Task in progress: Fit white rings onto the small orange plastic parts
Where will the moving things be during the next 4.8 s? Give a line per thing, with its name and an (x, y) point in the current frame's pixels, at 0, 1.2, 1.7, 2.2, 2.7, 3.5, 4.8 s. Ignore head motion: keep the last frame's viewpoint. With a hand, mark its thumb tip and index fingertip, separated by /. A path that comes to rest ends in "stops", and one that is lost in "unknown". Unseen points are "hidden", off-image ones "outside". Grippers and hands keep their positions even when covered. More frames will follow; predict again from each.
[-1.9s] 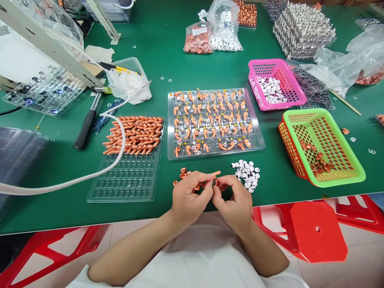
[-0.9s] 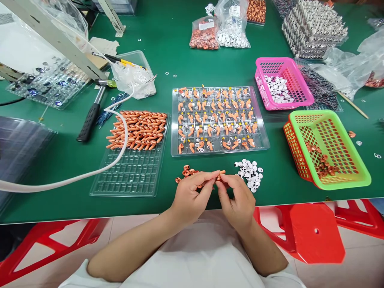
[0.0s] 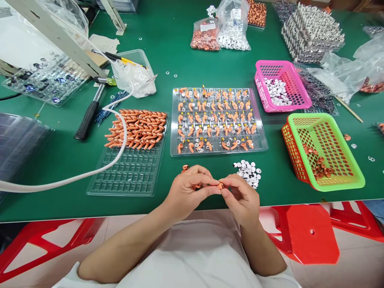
left hand: (219, 188)/(219, 187) (215, 192)/(225, 196) (214, 191)/(225, 194) (214, 191)/(224, 194) (213, 191)/(221, 194) (214, 187)/(218, 189) (215, 187)/(220, 186)
right hand: (223, 190)/(220, 185) (223, 198)/(223, 189) (223, 198)/(222, 189) (223, 198)/(222, 189) (222, 198)/(222, 189) (220, 195)/(221, 187) (220, 191)/(219, 186)

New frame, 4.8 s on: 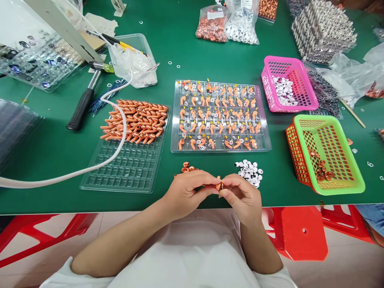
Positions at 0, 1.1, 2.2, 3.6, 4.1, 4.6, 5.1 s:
left hand: (218, 187)/(223, 186) (217, 193)/(222, 192) (215, 192)/(222, 193) (210, 191)/(219, 191) (208, 192)/(220, 191) (213, 192)/(222, 190) (219, 187)/(218, 189)
right hand: (222, 191)/(222, 186) (222, 196)/(224, 189) (221, 196)/(223, 191) (219, 193)/(217, 189) (217, 194)/(213, 187) (221, 191)/(216, 187) (222, 192)/(217, 188)

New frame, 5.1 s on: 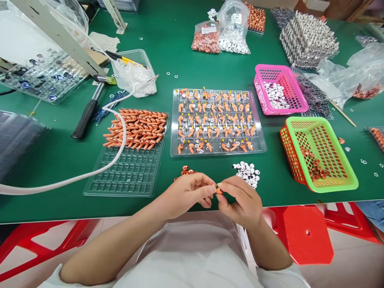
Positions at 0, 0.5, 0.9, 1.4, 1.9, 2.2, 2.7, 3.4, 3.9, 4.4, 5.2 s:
left hand: (216, 187)/(216, 190) (216, 193)/(213, 198) (215, 192)/(211, 197) (217, 192)/(214, 194) (212, 189)/(214, 188) (216, 194)/(221, 195) (214, 199)/(222, 197) (210, 199)/(224, 198) (215, 194)/(213, 191) (217, 193)/(213, 194) (213, 191)/(209, 190)
right hand: (220, 193)/(215, 188) (218, 199)/(211, 194) (220, 198)/(211, 191) (220, 197)/(211, 188) (218, 194)/(215, 186) (218, 197)/(215, 187) (218, 196)/(217, 190) (219, 198)/(215, 192) (217, 200)/(214, 193) (215, 201)/(211, 192) (213, 198)/(209, 185)

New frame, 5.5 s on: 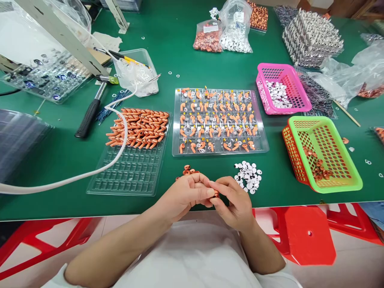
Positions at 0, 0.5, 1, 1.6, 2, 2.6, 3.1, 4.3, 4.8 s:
orange plastic part with shiny copper cap: (216, 194) (216, 196) (215, 194) (214, 193) (213, 195) (211, 194) (213, 191) (210, 190) (220, 181)
left hand: (216, 190)/(210, 187) (216, 194)/(210, 188) (217, 198)/(216, 185) (221, 206)/(216, 187) (220, 208)/(216, 190) (219, 207)/(213, 188) (216, 205)/(218, 182) (214, 199)/(217, 184) (218, 193)/(219, 180)
right hand: (215, 198)/(210, 183) (217, 201)/(209, 190) (217, 199)/(212, 189) (217, 199)/(212, 187) (217, 201)/(212, 190) (215, 199)/(210, 188) (216, 196)/(210, 189) (215, 197)/(209, 197) (223, 183)/(218, 186)

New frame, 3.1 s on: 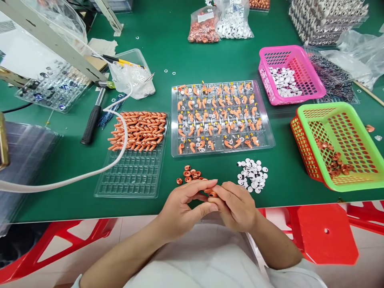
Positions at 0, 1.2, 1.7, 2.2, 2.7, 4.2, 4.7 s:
orange plastic part with shiny copper cap: (212, 193) (210, 192) (220, 182) (212, 191) (201, 190) (149, 148) hidden
left hand: (216, 207)/(218, 184) (214, 201)/(216, 185) (219, 195)/(218, 181) (213, 197)/(208, 195) (203, 198)/(201, 195) (155, 147)/(153, 154) (156, 147)/(153, 150)
right hand: (216, 199)/(208, 191) (215, 199)/(208, 199) (223, 185)/(218, 188) (225, 194)/(218, 182) (207, 194)/(201, 190) (219, 191)/(212, 186) (220, 191)/(212, 186)

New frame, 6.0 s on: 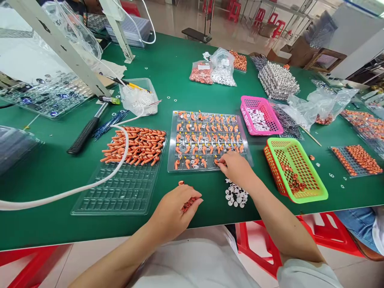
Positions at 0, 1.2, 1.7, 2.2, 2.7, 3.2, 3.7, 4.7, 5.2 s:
orange plastic part with white disc and yellow tab: (217, 162) (213, 191) (214, 201) (216, 199) (217, 199) (216, 201) (215, 199) (215, 204) (215, 215)
left hand: (198, 200)/(201, 200) (200, 199)/(206, 188) (208, 201)/(210, 202) (207, 199)/(211, 200) (209, 199)/(214, 199) (209, 200)/(216, 200) (208, 200)/(214, 200) (211, 202)/(215, 204) (218, 215)/(210, 216)
right hand: (219, 163)/(222, 165) (216, 186)/(215, 187) (218, 204)/(215, 195) (212, 205)/(210, 198) (216, 201)/(215, 201) (219, 203)/(214, 198) (220, 201)/(217, 201) (218, 205)/(217, 208) (217, 215)/(215, 215)

